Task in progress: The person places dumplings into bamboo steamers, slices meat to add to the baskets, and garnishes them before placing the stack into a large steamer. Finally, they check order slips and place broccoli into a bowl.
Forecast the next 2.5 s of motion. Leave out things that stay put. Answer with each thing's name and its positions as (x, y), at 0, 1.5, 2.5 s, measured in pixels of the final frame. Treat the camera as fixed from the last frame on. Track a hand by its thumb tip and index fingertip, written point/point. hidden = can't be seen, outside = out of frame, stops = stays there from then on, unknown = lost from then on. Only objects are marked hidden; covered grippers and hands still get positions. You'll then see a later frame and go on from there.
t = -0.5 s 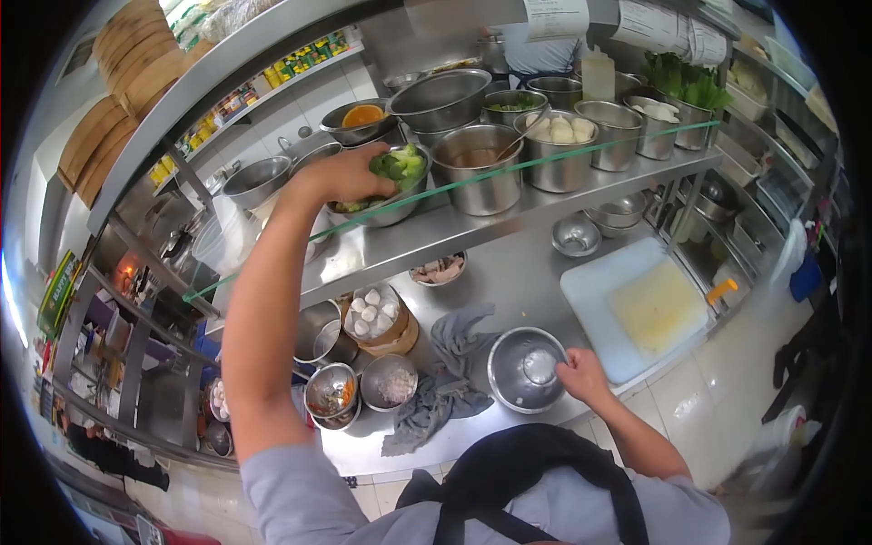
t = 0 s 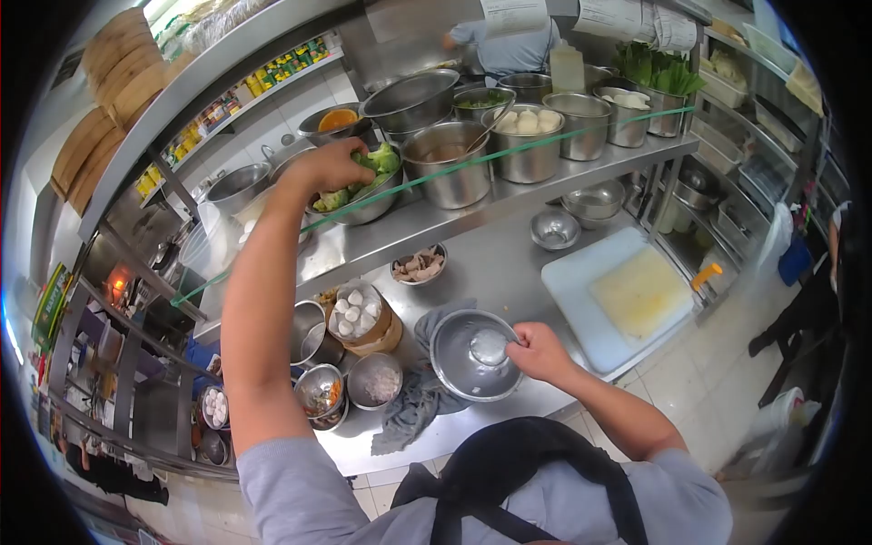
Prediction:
stainless steel mixing bowl: (477, 356) (437, 323) (403, 322)
small bunch of broccoli florets: (377, 162) (445, 344) (409, 347)
larger bunch of broccoli florets: hidden (347, 192) (304, 186)
left hand: (363, 181)/(363, 152) (337, 221)/(347, 196) (292, 152)/(306, 151)
right hand: (510, 347)/(521, 353) (480, 310)/(478, 313) (447, 312)/(448, 313)

